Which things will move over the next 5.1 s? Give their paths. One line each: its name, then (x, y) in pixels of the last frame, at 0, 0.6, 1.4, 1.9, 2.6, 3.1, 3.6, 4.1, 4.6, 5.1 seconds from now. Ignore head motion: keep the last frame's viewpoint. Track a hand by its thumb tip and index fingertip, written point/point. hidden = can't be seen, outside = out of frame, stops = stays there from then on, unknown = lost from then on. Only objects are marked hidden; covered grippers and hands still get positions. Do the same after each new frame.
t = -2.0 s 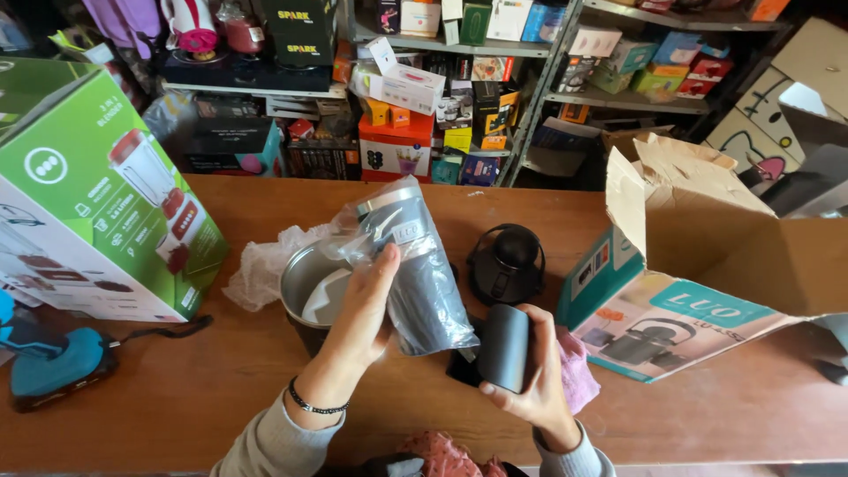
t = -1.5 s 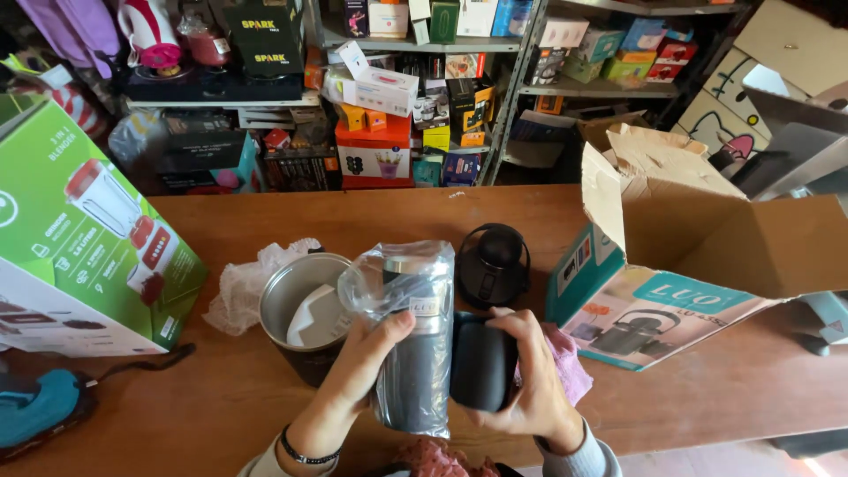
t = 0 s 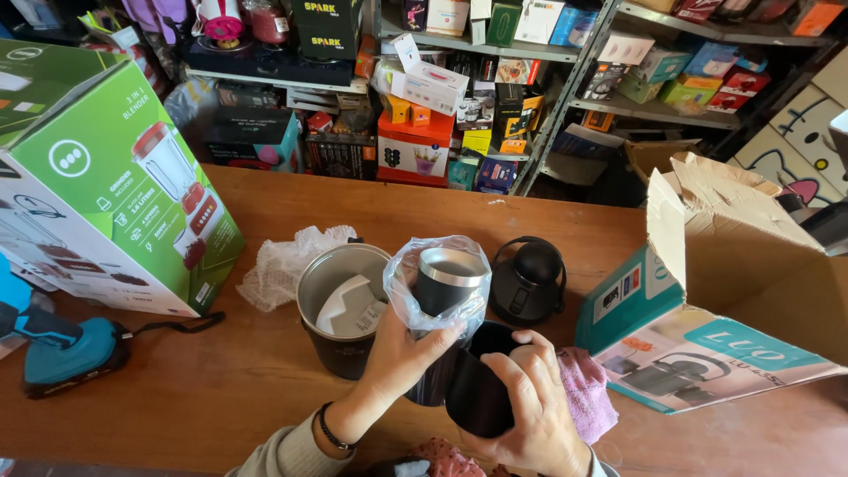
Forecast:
steel tumbler in clear plastic bag: (440, 307) (440, 309) (442, 313) (428, 311) (446, 354) (440, 354) (442, 347) (440, 345) (445, 348) (440, 356)
black plastic cup sleeve: (484, 380) (478, 382) (477, 389) (512, 372) (519, 359) (526, 354) (518, 352) (467, 324) (464, 335) (560, 322)
left hand: (462, 317)/(443, 259) (467, 314)/(447, 256) (466, 333)/(446, 267) (444, 329)/(418, 263) (481, 381)/(450, 300) (470, 400)/(430, 307) (461, 408)/(418, 310) (454, 386)/(436, 322) (457, 386)/(439, 328) (457, 392)/(433, 331)
right hand: (458, 408)/(485, 357) (449, 415)/(475, 363) (446, 417)/(473, 376) (489, 413)/(539, 347) (570, 343)/(541, 334) (579, 339)/(536, 318) (492, 402)/(556, 339) (444, 373)/(450, 344) (442, 379)/(458, 349) (556, 349)/(571, 348)

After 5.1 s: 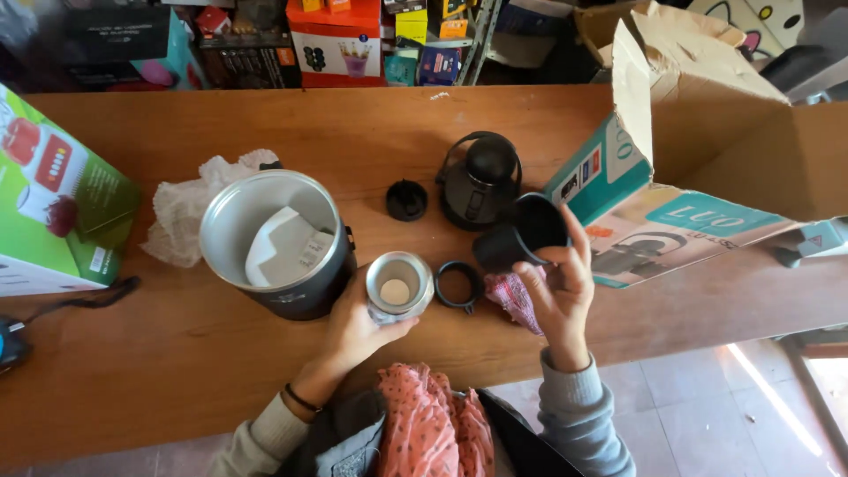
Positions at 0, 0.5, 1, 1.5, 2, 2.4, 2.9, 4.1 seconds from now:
steel tumbler in clear plastic bag: (398, 288) (401, 299) (391, 269) (382, 259) (374, 253) (387, 247) (405, 244) (416, 245)
black plastic cup sleeve: (521, 233) (550, 290) (538, 294) (510, 306) (486, 310) (487, 322) (494, 309) (458, 350)
left hand: (421, 320)/(386, 262) (421, 324)/(394, 281) (396, 310)/(398, 271) (385, 299)/(384, 251) (402, 295)/(386, 252) (407, 279)/(403, 250) (396, 262)/(403, 222) (437, 279)/(425, 242)
right hand: (519, 263)/(535, 259) (570, 317)/(589, 292) (588, 295)/(534, 260) (502, 343)/(559, 256) (454, 369)/(540, 277) (472, 371)/(518, 292) (492, 346)/(518, 271) (461, 362)/(497, 319)

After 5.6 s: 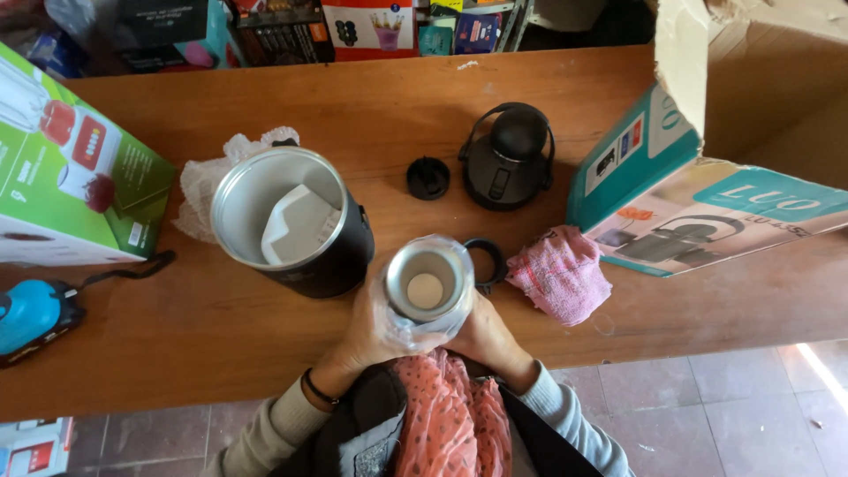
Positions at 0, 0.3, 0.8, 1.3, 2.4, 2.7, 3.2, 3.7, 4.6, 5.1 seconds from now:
steel tumbler in clear plastic bag: (427, 286) (435, 281) (431, 297) (431, 300) (512, 269) (433, 220) (303, 192) (260, 232) (268, 229) (297, 235)
black plastic cup sleeve: hidden hidden hidden hidden (423, 276) (311, 226) (208, 201) hidden hidden hidden
white paper leaflet: (299, 225) (299, 225) (299, 225) (299, 225) (220, 233) (242, 241) (202, 179) stops
left hand: (431, 341)/(409, 252) (453, 321)/(422, 238) (445, 327)/(419, 258) (439, 355)/(413, 263) (224, 322)/(208, 255) (225, 291)/(243, 269) (235, 291)/(247, 213) (249, 281)/(226, 247) (272, 256)/(257, 195) (296, 272)/(268, 237)
right hand: (413, 341)/(439, 269) (430, 337)/(454, 244) (421, 348)/(432, 271) (417, 361)/(442, 267) (463, 317)/(506, 222) (372, 296)/(378, 167) (268, 261)/(264, 138) (257, 253)/(233, 186) (425, 216)/(424, 179) (481, 317)/(478, 280)

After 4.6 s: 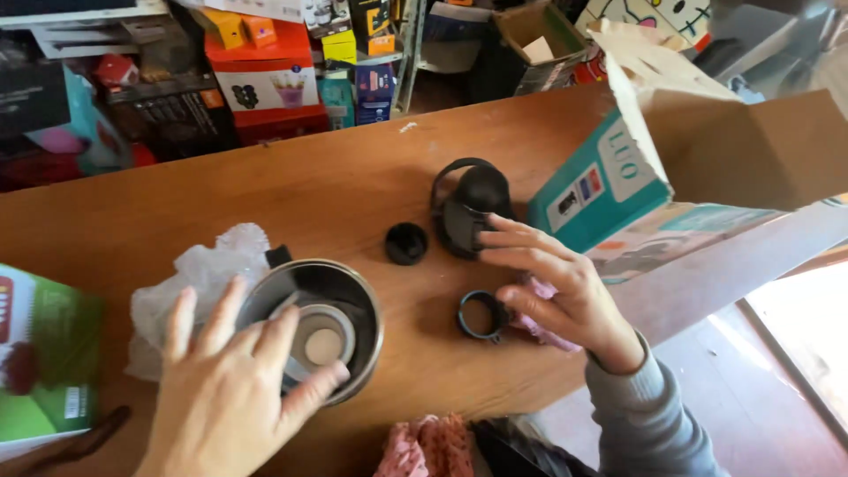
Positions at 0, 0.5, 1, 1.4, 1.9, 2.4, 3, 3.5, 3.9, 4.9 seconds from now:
steel tumbler in clear plastic bag: (319, 342) (339, 338) (371, 324) (362, 318) (402, 353) (401, 356) (394, 336) (383, 330) (356, 329) hidden
large black steel-lined jug: (315, 329) (315, 329) (315, 329) (315, 329) (370, 344) (368, 347) (373, 319) (369, 314) (369, 316) (362, 328)
black plastic ring: (481, 315) (488, 320) (488, 318) (488, 288) (365, 317) (345, 313) (374, 282) stops
small round black lid: (405, 242) (405, 242) (405, 242) (405, 242) (405, 242) (405, 242) (407, 241) (408, 239) (409, 238) (387, 284)
white paper leaflet: (282, 309) (282, 309) (282, 309) (282, 309) (302, 349) (288, 358) (321, 327) hidden hidden (310, 336)
left hand: (338, 371)/(292, 308) (345, 377)/(313, 349) (380, 351)/(348, 327) (431, 369)/(361, 321) (421, 369)/(396, 369) (397, 374)/(397, 359) (415, 379)/(388, 353) (436, 371)/(384, 288) (430, 357)/(389, 298) (433, 341)/(403, 302)
right hand: (502, 293)/(487, 257) (500, 357)/(489, 323) (509, 316)/(498, 302) (524, 275)/(499, 261) (401, 307)/(373, 286) (355, 311)/(338, 295) (380, 283)/(362, 274) (411, 292)/(391, 275) (425, 268)/(410, 248) (410, 275)/(389, 250)

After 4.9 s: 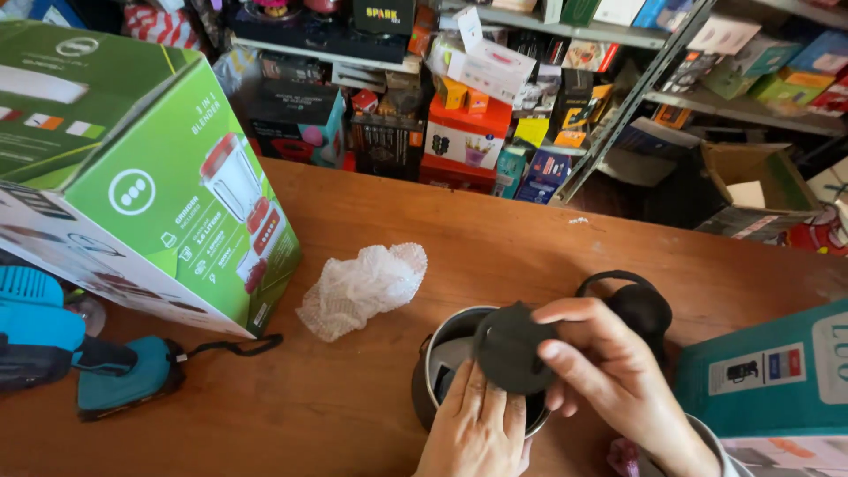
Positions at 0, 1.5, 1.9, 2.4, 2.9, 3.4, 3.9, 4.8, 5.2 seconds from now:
steel tumbler in clear plastic bag: hidden (465, 383) (467, 385) (475, 401) stops
small round black lid: (514, 348) (448, 340) (443, 337) (454, 343) stops
black jug lid with carry handle: (620, 307) (620, 307) (620, 307) (620, 307) (620, 307) (620, 307) (620, 307) (610, 363) (633, 443)
round black steel-lined cup cap: (641, 311) (641, 311) (641, 311) (641, 311) (641, 311) (641, 311) (641, 311) (660, 355) (722, 468)
left hand: (530, 425)/(521, 373) (515, 401)/(514, 378) (523, 405)/(515, 375) (498, 438)/(480, 376) (488, 452)/(485, 390) (451, 377)/(491, 318) (457, 381)/(492, 320) outside/(546, 431) outside/(603, 443)
right hand: (549, 351)/(538, 321) (457, 350)/(434, 312) (460, 374)/(446, 350) (543, 337)/(519, 309) (537, 430)/(532, 393) (534, 442)/(536, 406) (548, 443)/(543, 394) (633, 367)/(681, 327) outside/(758, 441)

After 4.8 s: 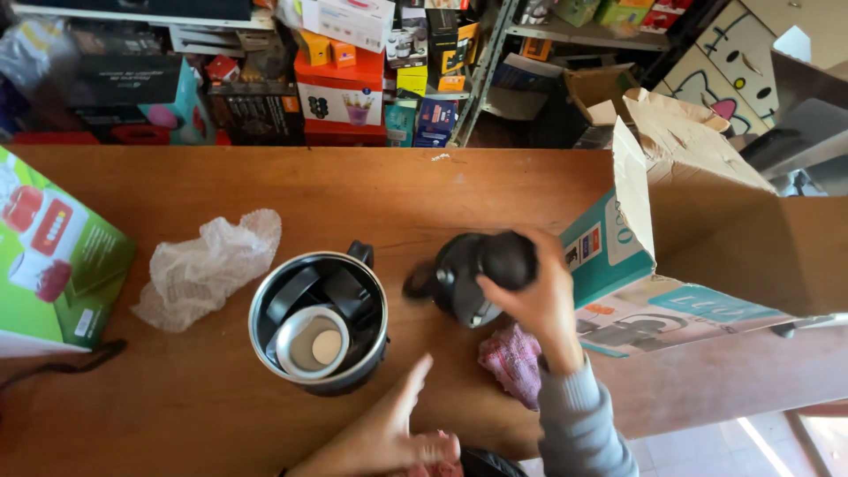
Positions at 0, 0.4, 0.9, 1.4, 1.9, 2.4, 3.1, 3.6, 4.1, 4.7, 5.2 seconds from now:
small round black lid: (292, 291) (292, 291) (292, 291) (292, 291) (292, 291) (292, 291) (292, 291) (292, 291) (314, 290) (305, 279) (301, 279)
black jug lid with carry handle: (464, 280) (480, 344) (516, 419) (420, 432) (294, 427) (179, 419) (228, 379) (222, 367) (141, 367) (141, 367) hidden
round black steel-lined cup cap: (507, 261) (556, 343) (588, 402) (582, 337) (472, 304) (482, 322) (479, 341) (467, 343) (482, 335) (479, 340) (472, 344)
left hand: (457, 446)/(426, 357) (507, 413)/(461, 352) unknown
right hand: (483, 278)/(515, 231) (524, 364)/(572, 311) (570, 447)/(586, 361) (528, 351)/(587, 321) (461, 331)/(456, 287) (461, 342)/(479, 287) (460, 375)/(494, 303) (453, 388)/(487, 305) (469, 383)/(507, 302) (464, 387)/(502, 304) (451, 383)/(488, 308)

